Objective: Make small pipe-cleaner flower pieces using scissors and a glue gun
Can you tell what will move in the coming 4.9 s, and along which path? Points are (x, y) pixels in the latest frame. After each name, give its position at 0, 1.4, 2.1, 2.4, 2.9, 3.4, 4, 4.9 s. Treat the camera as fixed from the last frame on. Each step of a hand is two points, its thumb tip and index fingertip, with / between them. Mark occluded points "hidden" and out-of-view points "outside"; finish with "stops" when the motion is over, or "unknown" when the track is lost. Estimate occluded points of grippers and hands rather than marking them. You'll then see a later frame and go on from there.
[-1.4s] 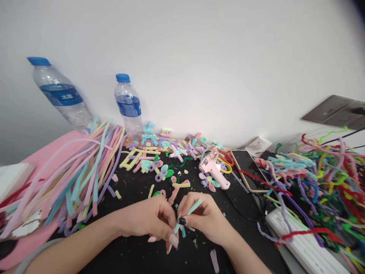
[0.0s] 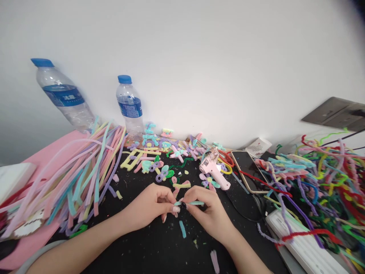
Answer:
mint green pipe cleaner: (185, 203) (179, 197) (178, 198) (183, 188) (181, 200) (183, 212) (179, 225) (182, 206)
left hand: (181, 208)/(175, 212) (176, 198)/(179, 195) (173, 196)/(177, 199) (179, 199)/(182, 197) (176, 188)/(174, 201) (183, 219)/(172, 226) (180, 247)/(168, 250) (177, 206)/(183, 212)
right hand: (186, 203)/(184, 209) (187, 196)/(185, 205) (187, 199)/(183, 205) (191, 194)/(189, 198) (182, 204)/(177, 205) (184, 205)/(190, 213) (177, 216)/(182, 225) (186, 199)/(191, 210)

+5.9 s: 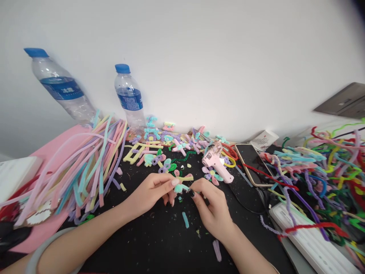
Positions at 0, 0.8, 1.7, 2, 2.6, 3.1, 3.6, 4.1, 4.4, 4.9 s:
mint green pipe cleaner: (180, 188) (182, 195) (181, 193) (181, 186) (179, 192) (180, 204) (179, 218) (186, 189) (181, 193) (180, 193)
left hand: (180, 181)/(180, 195) (183, 195)/(182, 195) (180, 190)/(181, 190) (183, 189)/(185, 189) (181, 183)/(178, 195) (185, 195)/(170, 207) (184, 218)/(171, 223) (185, 203)/(183, 196) (181, 198)/(183, 188) (180, 195)/(177, 205)
right hand: (194, 193)/(190, 199) (191, 198)/(182, 201) (190, 194)/(186, 200) (192, 191)/(188, 196) (184, 198)/(180, 202) (185, 198)/(187, 207) (184, 210)/(190, 216) (197, 187)/(195, 197) (191, 193)/(188, 201) (188, 192)/(186, 201)

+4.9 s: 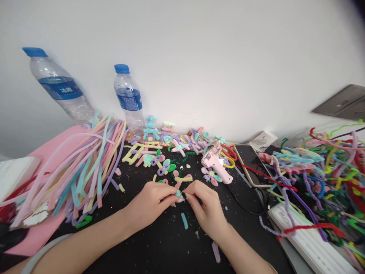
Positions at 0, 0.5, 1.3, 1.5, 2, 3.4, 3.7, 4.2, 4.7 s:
mint green pipe cleaner: (179, 194) (181, 197) (184, 202) (183, 202) (182, 199) (182, 196) stops
left hand: (179, 196)/(175, 206) (185, 198)/(179, 206) (186, 195)/(178, 209) (186, 195)/(178, 208) (185, 194)/(180, 206) (183, 197)/(177, 204) (184, 203)/(182, 192) (183, 199)/(182, 194) (183, 200)/(182, 198)
right hand: (187, 193)/(185, 202) (189, 192)/(190, 201) (187, 198)/(187, 205) (185, 197)/(188, 206) (186, 196)/(189, 207) (189, 198)/(188, 206) (190, 196)/(193, 206) (189, 195)/(190, 205) (188, 195)/(187, 202)

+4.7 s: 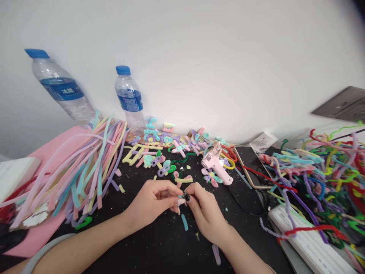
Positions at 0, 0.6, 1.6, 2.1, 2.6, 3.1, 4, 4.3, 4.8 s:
mint green pipe cleaner: (181, 197) (181, 199) (183, 199) (182, 197) (181, 200) (181, 206) (180, 198) (179, 201) (177, 200)
left hand: (183, 201)/(182, 199) (184, 201)/(181, 199) (184, 202)/(184, 202) (183, 189)/(182, 199) (184, 192)/(176, 205) (185, 199)/(177, 209) (182, 187)/(172, 203) (184, 190)/(172, 205) (182, 187)/(177, 205)
right hand: (188, 196)/(187, 203) (188, 198)/(187, 206) (191, 194)/(193, 205) (193, 197)/(191, 207) (185, 202)/(185, 215) (182, 202)/(187, 206) (183, 202)/(188, 211) (181, 201)/(185, 210) (183, 199)/(189, 212)

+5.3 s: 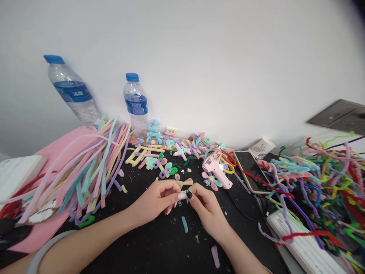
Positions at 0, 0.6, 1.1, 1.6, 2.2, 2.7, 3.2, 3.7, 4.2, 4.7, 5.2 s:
mint green pipe cleaner: (184, 195) (187, 190) (187, 191) (186, 190) (188, 186) (187, 188) (190, 181) (186, 182) (184, 182) (186, 179) (185, 180)
left hand: (186, 193)/(178, 202) (182, 186)/(176, 196) (181, 187)/(174, 201) (181, 187)/(175, 201) (178, 183)/(174, 198) (179, 183)/(175, 199) (175, 176)/(176, 190) (172, 177)/(177, 172) (175, 178)/(178, 178) (172, 172)/(176, 171) (175, 177)/(175, 184)
right hand: (189, 193)/(191, 205) (198, 188)/(198, 201) (197, 186)/(199, 199) (196, 184)/(197, 196) (200, 184)/(205, 195) (197, 182)/(198, 192) (202, 181)/(207, 193) (197, 179)/(197, 188) (193, 179)/(198, 183) (197, 177)/(199, 185) (207, 175)/(205, 183)

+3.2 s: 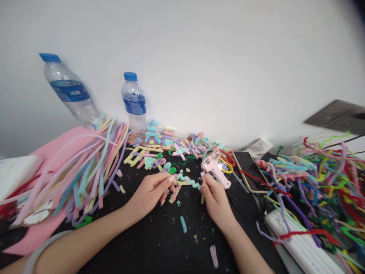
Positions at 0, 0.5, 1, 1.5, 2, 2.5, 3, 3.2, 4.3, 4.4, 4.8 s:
mint green pipe cleaner: (188, 180) (185, 182) (182, 182) (184, 179) (184, 180) (174, 155) (175, 156) (175, 159) (176, 159) (176, 160) (177, 166)
scissors with red and yellow handles: (224, 161) (224, 161) (224, 161) (224, 161) (224, 161) (224, 161) (224, 161) (224, 159) (210, 180) (207, 182) (203, 190)
left hand: (174, 176)/(174, 190) (171, 177)/(176, 172) (173, 178)/(177, 178) (171, 172)/(174, 171) (174, 177)/(173, 184) (163, 160)/(163, 162) (165, 164)/(166, 161) (168, 165)/(169, 161) (167, 167)/(169, 163) (167, 167)/(169, 164) (170, 170)/(172, 169)
right hand: (201, 181)/(205, 193) (195, 179)/(196, 187) (192, 178)/(196, 183) (196, 177)/(198, 185) (206, 175)/(203, 182) (237, 169)/(235, 183) (238, 162)/(238, 169) (232, 166)/(224, 159) (201, 190)/(211, 185) (201, 194)/(210, 186) (199, 203)/(207, 196)

